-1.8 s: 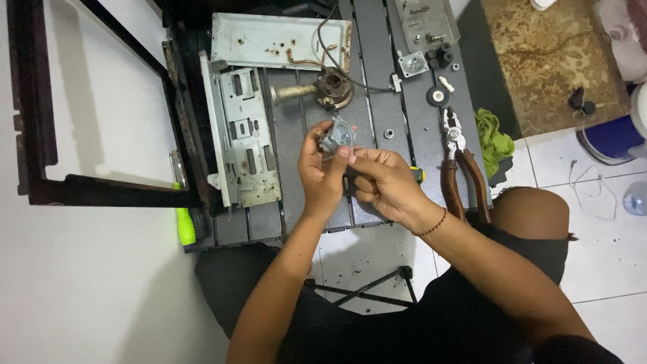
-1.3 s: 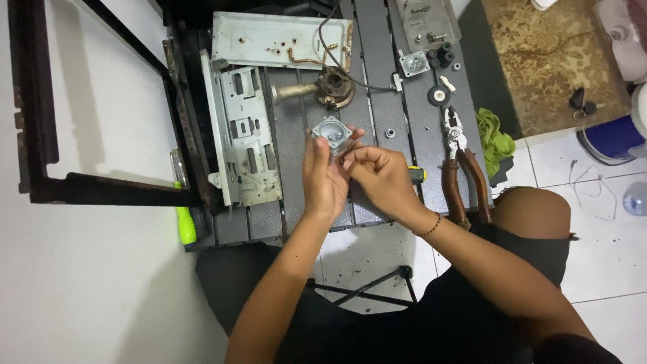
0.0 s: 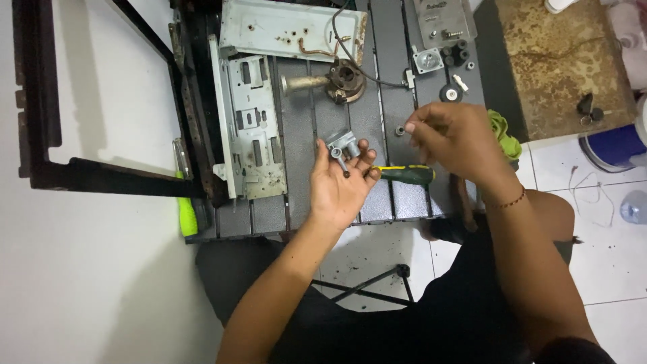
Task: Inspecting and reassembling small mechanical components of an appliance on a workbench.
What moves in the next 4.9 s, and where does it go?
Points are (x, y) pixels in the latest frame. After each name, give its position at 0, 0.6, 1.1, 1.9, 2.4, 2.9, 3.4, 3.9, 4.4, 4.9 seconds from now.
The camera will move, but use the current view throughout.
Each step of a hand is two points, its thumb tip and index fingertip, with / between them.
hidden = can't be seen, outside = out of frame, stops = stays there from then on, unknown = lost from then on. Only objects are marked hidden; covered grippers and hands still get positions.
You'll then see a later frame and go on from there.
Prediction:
left hand: (318, 139)/(350, 143) (321, 141)/(353, 143) (322, 140)/(350, 150) (320, 140)/(348, 152) (322, 145)/(360, 138) (316, 141)/(355, 134) (312, 143)/(344, 141) (316, 141)/(354, 136) (307, 141)/(337, 136) (308, 142)/(340, 134)
right hand: (410, 129)/(406, 131) (372, 141)/(373, 130) (349, 162)/(344, 159) (349, 160)/(345, 154) (350, 164)/(343, 160) (345, 164)/(341, 159) (358, 153)/(348, 149) (348, 158)/(336, 157) (395, 139)/(395, 132) (387, 155)/(385, 140)

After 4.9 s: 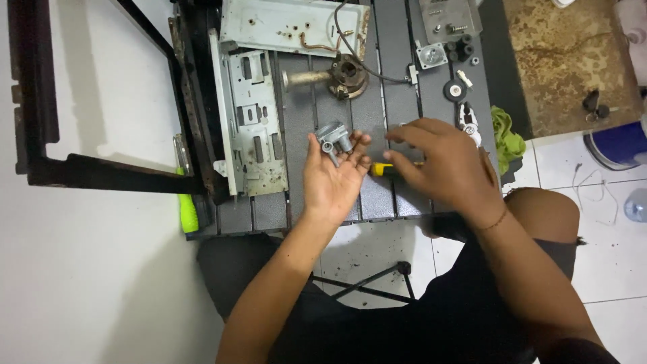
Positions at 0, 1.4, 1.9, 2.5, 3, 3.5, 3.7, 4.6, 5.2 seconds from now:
gray metal valve body: (333, 139) (340, 142) (341, 143) (341, 143) (345, 142) stops
left hand: (309, 139)/(342, 131) (314, 134)/(349, 131) (316, 140)/(350, 131) (317, 141)/(348, 135) (322, 140)/(350, 136) (326, 143)/(354, 138) (325, 143)/(354, 137) (336, 147)/(347, 144) (335, 143)/(351, 142)
right hand: (390, 153)/(387, 137) (366, 151)/(361, 142) (371, 141)/(365, 133) (368, 148)/(365, 138) (369, 149)/(371, 144) (372, 149)/(370, 143) (372, 148)/(370, 142) (361, 147)/(361, 139) (355, 148)/(355, 142)

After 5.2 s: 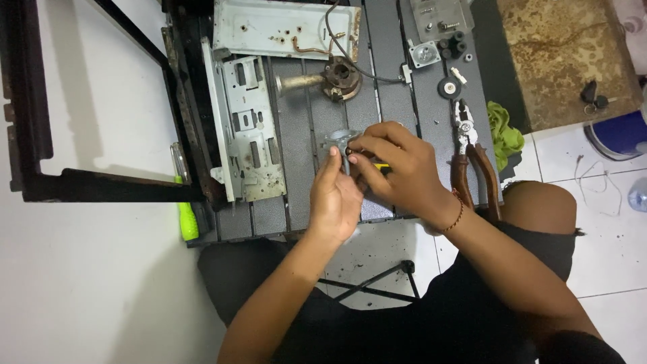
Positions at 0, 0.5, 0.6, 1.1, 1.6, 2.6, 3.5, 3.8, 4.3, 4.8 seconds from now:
small silver threaded cap: hidden (400, 126) (400, 126) (400, 126) (400, 126) (400, 126) (400, 126) (397, 127) (395, 132) (375, 144)
tiny brass valve pin: (350, 151) (353, 149) (353, 149) (349, 151) (348, 150) hidden (337, 139) (339, 140) (352, 144) hidden
left hand: (331, 147)/(347, 144) (335, 148)/(355, 146) (335, 149)/(353, 147) (333, 146)/(356, 143) (335, 141)/(357, 139) (337, 142)/(355, 143) (324, 139)/(333, 118) (327, 140)/(333, 121) (342, 145)/(342, 121) (351, 148)/(347, 127)
right hand: (350, 151)/(350, 145) (353, 151)/(354, 149) (355, 151)/(353, 148) (352, 152)/(353, 147) (357, 156)/(356, 154) (362, 156)/(355, 153) (406, 137)/(402, 119) (398, 132)/(391, 121) (400, 139)/(391, 126) (373, 152)/(372, 132)

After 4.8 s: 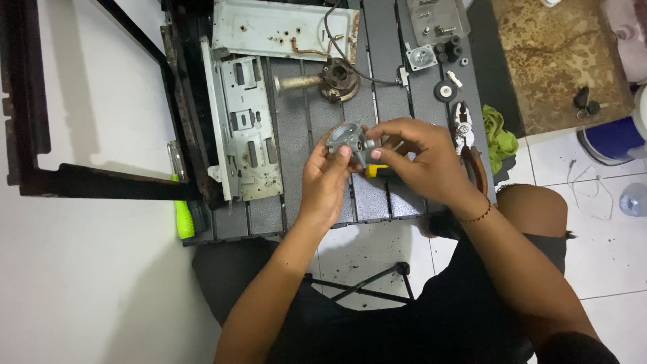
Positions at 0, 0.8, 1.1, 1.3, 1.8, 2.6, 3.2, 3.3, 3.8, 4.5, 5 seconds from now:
left hand: (349, 148)/(344, 128) (356, 152)/(346, 131) (358, 154)/(345, 132) (358, 156)/(342, 129) (359, 157)/(342, 125) (368, 164)/(350, 131) (363, 160)/(343, 127) (367, 161)/(348, 127) (364, 159)/(345, 128) (361, 159)/(344, 127) (366, 165)/(349, 126)
right hand: (370, 153)/(369, 132) (370, 149)/(364, 145) (370, 150)/(365, 147) (367, 150)/(364, 145) (366, 152)/(362, 144) (375, 133)/(380, 170) (368, 153)/(363, 152) (373, 149)/(370, 156) (368, 157)/(367, 143) (369, 154)/(366, 144) (371, 154)/(375, 161)

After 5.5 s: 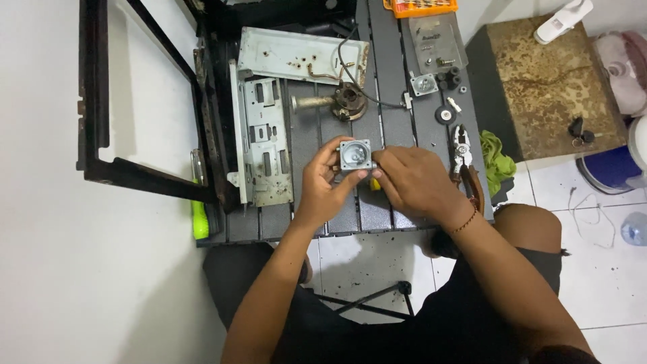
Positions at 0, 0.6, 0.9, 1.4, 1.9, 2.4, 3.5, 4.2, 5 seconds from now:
gray metal valve body: (355, 156) (358, 161) (361, 167) (379, 181) (385, 184) (378, 174) (362, 160) (357, 159) (362, 148)
left hand: (367, 176)/(353, 142) (367, 174)/(356, 148) (370, 177)/(359, 158) (390, 199)/(373, 162) (388, 188)/(388, 182) (382, 176)/(382, 163) (358, 162)/(365, 182) (352, 161)/(364, 167) (360, 160)/(349, 135)
right hand: (373, 171)/(375, 164) (373, 176)/(385, 175) (378, 178)/(385, 183) (402, 187)/(386, 190) (402, 194)/(418, 198) (396, 180)/(401, 188) (377, 172)/(391, 177) (371, 174)/(383, 178) (378, 158)/(382, 173)

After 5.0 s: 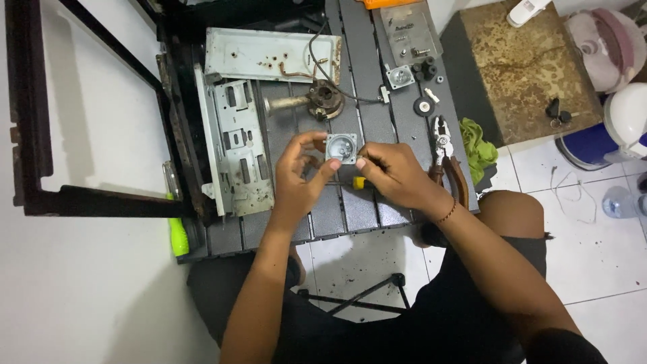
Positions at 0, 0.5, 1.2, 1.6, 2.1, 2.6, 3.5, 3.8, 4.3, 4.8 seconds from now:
gray metal valve body: (341, 149) (343, 147) (320, 142) (319, 140) (328, 143) (336, 153) (337, 145) (342, 150) (340, 155) (333, 145)
small silver threaded cap: hidden (358, 157) (337, 151) (336, 151) (346, 151) (350, 149) (356, 146) (355, 142) (344, 147) (322, 135)
left hand: (340, 162)/(327, 136) (352, 171)/(339, 134) (325, 157)/(310, 132) (327, 152)/(309, 128) (342, 157)/(320, 128) (346, 167)/(328, 134) (341, 164)/(327, 131) (345, 166)/(336, 141) (349, 171)/(339, 134) (329, 154)/(329, 133)
right hand: (358, 158)/(364, 172) (356, 154)/(364, 175) (374, 342)/(407, 327) (383, 245)/(402, 259) (348, 159)/(347, 147) (352, 163)/(346, 152) (349, 159)/(348, 139) (355, 158)/(353, 139) (349, 159)/(348, 151) (355, 151)/(353, 141)

